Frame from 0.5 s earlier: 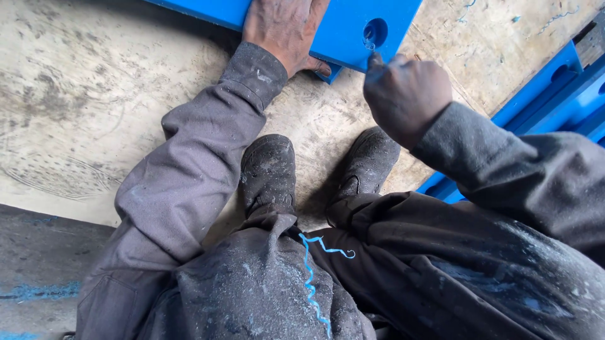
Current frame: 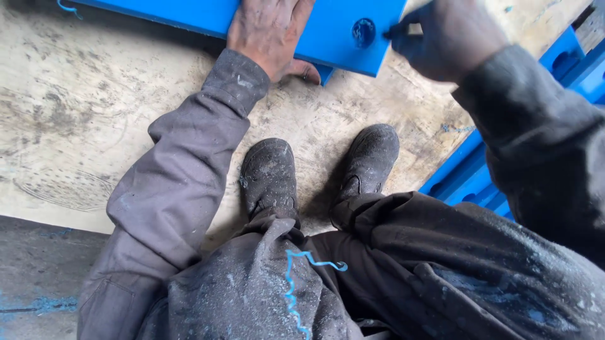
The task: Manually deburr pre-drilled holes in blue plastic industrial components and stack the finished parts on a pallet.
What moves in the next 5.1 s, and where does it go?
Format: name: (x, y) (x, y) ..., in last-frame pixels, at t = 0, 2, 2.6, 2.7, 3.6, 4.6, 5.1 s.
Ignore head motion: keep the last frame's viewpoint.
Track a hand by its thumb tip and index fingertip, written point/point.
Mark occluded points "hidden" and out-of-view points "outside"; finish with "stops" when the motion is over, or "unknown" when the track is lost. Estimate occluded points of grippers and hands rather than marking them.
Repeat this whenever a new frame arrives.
blue plastic plate with corner holes: (284, 26) (191, 27) (195, 35) (198, 36) outside (604, 114) hidden
dark-handled deburring tool: (399, 34) hidden hidden hidden outside (575, 250) hidden
left hand: (316, 77)/outside (344, 42)/outside (337, 39)/outside (338, 40)/outside (165, 75)/(138, 66) (545, 134)/(519, 97) (551, 201)/(589, 170)
right hand: (392, 39)/(388, 28) outside outside outside outside (542, 240)/(551, 248) unknown

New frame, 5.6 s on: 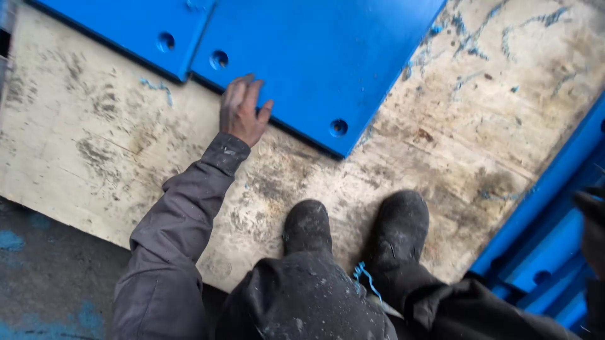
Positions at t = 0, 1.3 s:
blue plastic plate with corner holes: (317, 61) (327, 106)
left hand: (265, 100)/(253, 79) (302, 142)/(282, 102)

